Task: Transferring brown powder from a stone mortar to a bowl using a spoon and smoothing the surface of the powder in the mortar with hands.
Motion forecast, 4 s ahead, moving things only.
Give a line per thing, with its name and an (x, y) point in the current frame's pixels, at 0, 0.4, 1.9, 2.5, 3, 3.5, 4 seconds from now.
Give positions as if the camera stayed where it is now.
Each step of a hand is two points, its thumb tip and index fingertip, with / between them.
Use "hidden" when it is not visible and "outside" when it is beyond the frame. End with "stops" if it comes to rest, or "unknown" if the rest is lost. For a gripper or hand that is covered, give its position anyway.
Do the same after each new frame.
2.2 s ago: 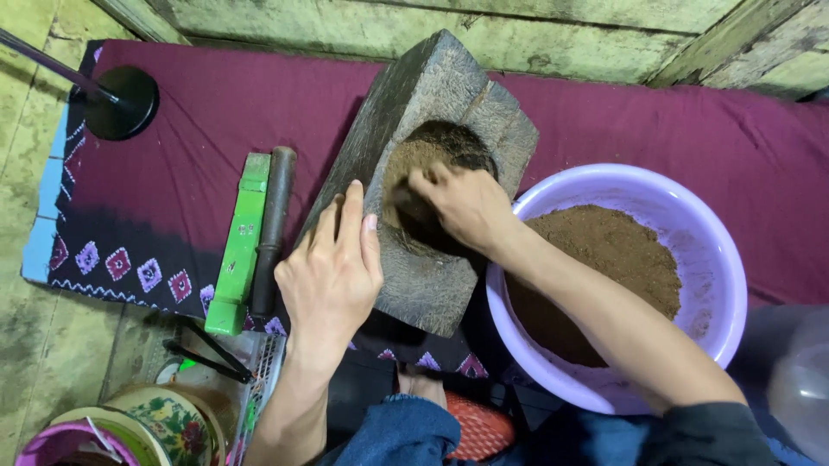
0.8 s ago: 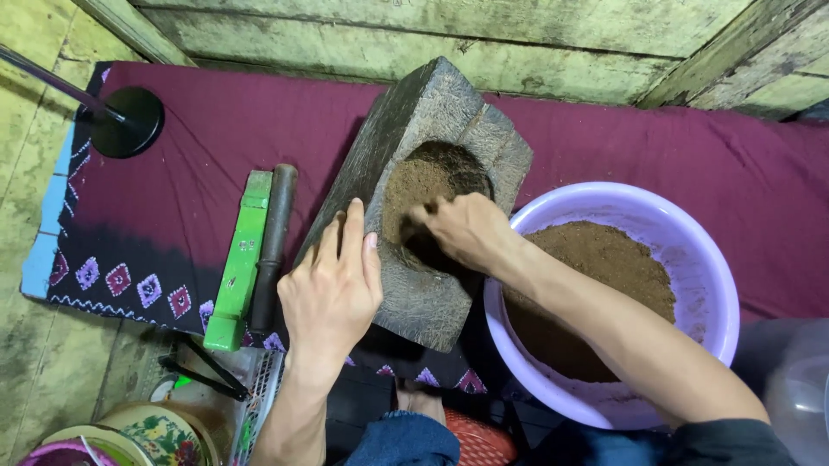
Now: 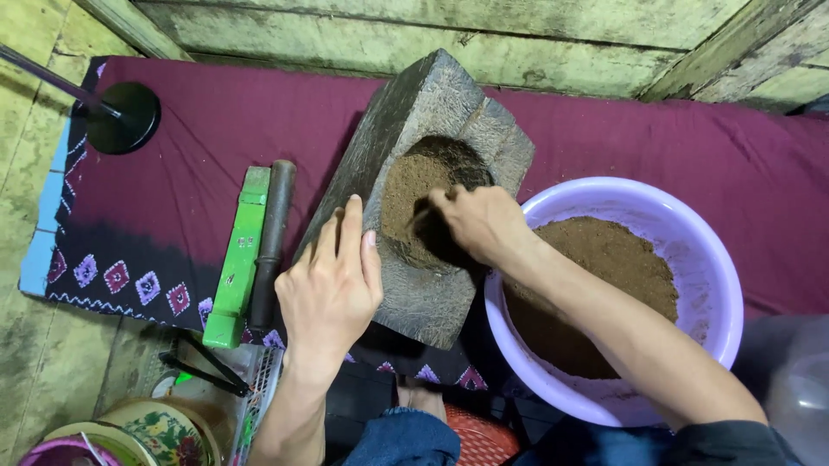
metal spoon: (425, 214) (416, 192) (419, 177) (429, 168) (434, 218) (431, 214) (412, 179)
right hand: (458, 209)/(444, 202) (450, 203)/(435, 194) (453, 179)/(439, 172) (466, 178)/(452, 167) (471, 211)/(455, 207) (468, 209)/(452, 204) (451, 183)/(437, 164)

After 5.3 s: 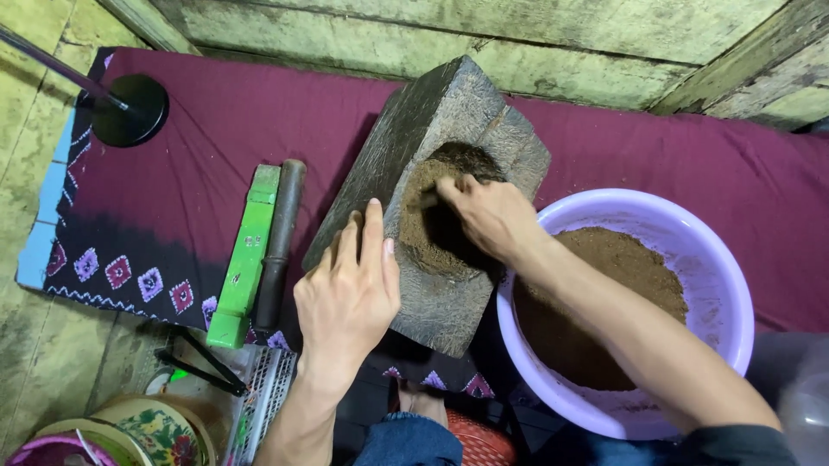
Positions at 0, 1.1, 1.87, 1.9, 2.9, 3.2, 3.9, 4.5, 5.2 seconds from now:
metal spoon: (431, 198) (428, 171) (506, 192) (524, 199) (549, 223) (557, 229) (477, 186) hidden hidden
left hand: (387, 242)/(376, 204) (387, 244)/(376, 205) (388, 245)/(375, 206) (388, 245)/(376, 206) (386, 246)/(377, 206) (386, 247)/(377, 206) (388, 247)/(378, 207) (389, 247)/(375, 206) (461, 338)/(464, 300)
right hand: (475, 205)/(456, 191) (467, 173)/(460, 154) (478, 178)/(471, 160) (485, 181)/(477, 162) (503, 188)/(497, 172) (484, 208)/(476, 178) (510, 208)/(491, 197) (504, 209)/(486, 197) (494, 192)/(485, 180)

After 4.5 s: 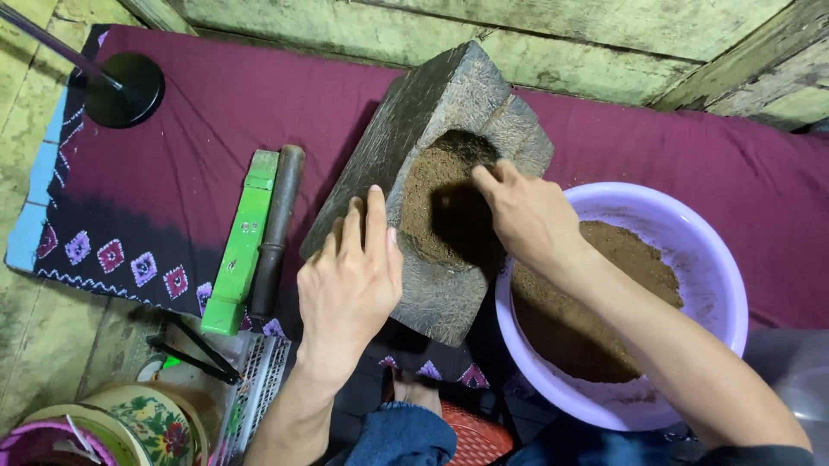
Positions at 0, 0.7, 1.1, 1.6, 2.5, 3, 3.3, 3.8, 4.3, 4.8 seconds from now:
metal spoon: hidden hidden (472, 210) (447, 165) hidden hidden hidden hidden (456, 174) (477, 178)
left hand: (389, 233)/(374, 191) (458, 325)/(462, 288) (456, 329)/(464, 297) (456, 325)/(460, 295) (458, 328)/(462, 298) (460, 332)/(464, 302) (459, 330)/(464, 301) (458, 329)/(458, 304) (460, 364)/(475, 323) (523, 350)/(508, 358)
right hand: (504, 198)/(485, 187) (494, 182)/(485, 169) (502, 213)/(489, 210) (474, 173)/(462, 167) (495, 172)/(483, 162) (504, 208)/(491, 197) (491, 174)/(478, 166) (473, 191)/(466, 175) (473, 167)/(471, 161) (488, 181)/(494, 182)

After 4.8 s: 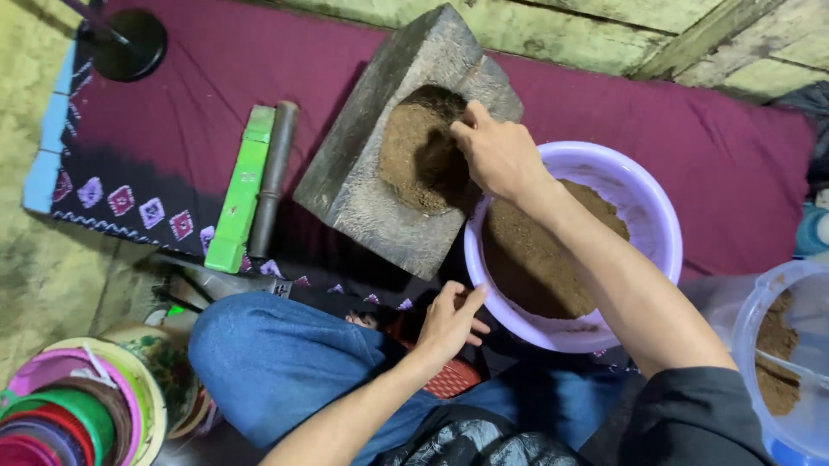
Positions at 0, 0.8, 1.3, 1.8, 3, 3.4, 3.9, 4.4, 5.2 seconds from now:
metal spoon: (452, 135) (483, 142) (497, 133) (544, 170) (532, 177) (518, 198) (491, 141) (456, 121) (437, 166)
left hand: (485, 287)/(475, 296) (487, 275)/(493, 272) (480, 273)/(484, 269) (491, 279)/(483, 279) (493, 284)/(479, 278) (490, 277)/(473, 277) (485, 277)/(472, 278) (480, 276)/(480, 277) (480, 270)/(475, 278)
right hand: (462, 139)/(468, 141) (494, 144)/(488, 140) (507, 134)/(509, 129) (555, 182)/(550, 171) (549, 187)/(542, 178) (537, 206)/(530, 200) (514, 150)/(505, 137) (462, 109)/(459, 105) (461, 153)/(470, 161)

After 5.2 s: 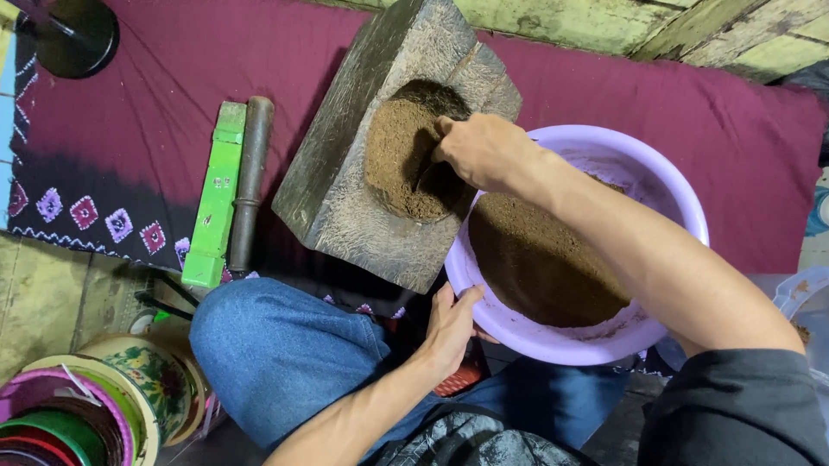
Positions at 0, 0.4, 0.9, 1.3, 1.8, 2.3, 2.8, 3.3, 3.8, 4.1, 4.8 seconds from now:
metal spoon: (430, 166) (451, 171) (471, 149) (483, 165) (496, 185) (482, 132) (458, 143) (435, 145) (452, 178) (484, 186) (414, 175)
right hand: (456, 152)/(466, 159) (479, 150)/(504, 156) (492, 132)/(492, 130) (479, 133)/(478, 143) (515, 184)/(510, 180) (491, 151)/(474, 139) (471, 143)/(460, 137) (458, 164)/(464, 167) (493, 155)/(497, 155) (514, 164)/(531, 178) (458, 161)/(457, 165)

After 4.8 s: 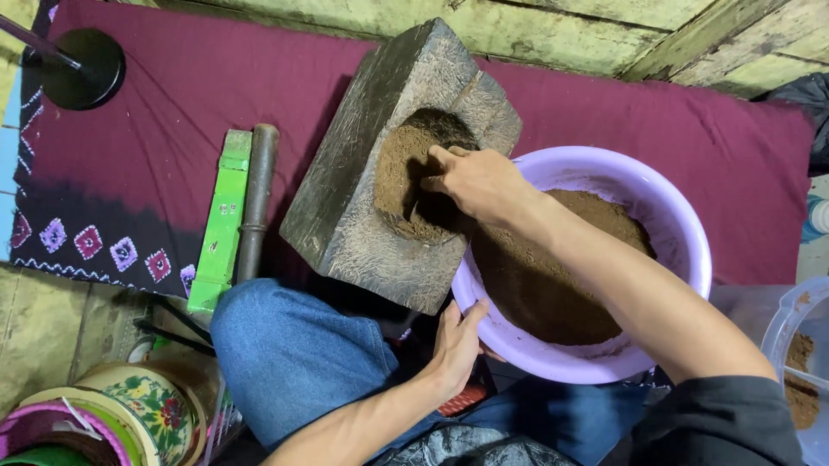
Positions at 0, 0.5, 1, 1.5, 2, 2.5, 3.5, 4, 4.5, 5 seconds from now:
metal spoon: (418, 197) (480, 202) (483, 195) (485, 188) (432, 185) (478, 183) (494, 232) (502, 215) (490, 215) (486, 140)
left hand: (483, 300)/(486, 300) (480, 297)/(481, 296) (481, 298)/(481, 296) (479, 298)/(481, 298) (481, 298)/(487, 295) (481, 299)/(480, 299) (482, 299)/(483, 297) (484, 307)/(490, 307) (482, 308)/(488, 311) (479, 296)/(468, 298)
right hand: (462, 183)/(460, 186) (526, 173)/(520, 167) (447, 175)/(436, 167) (516, 168)/(520, 183) (460, 173)/(444, 161) (477, 182)/(470, 177) (516, 244)/(518, 248) (523, 233)/(517, 235) (515, 233)/(510, 227) (457, 158)/(474, 164)

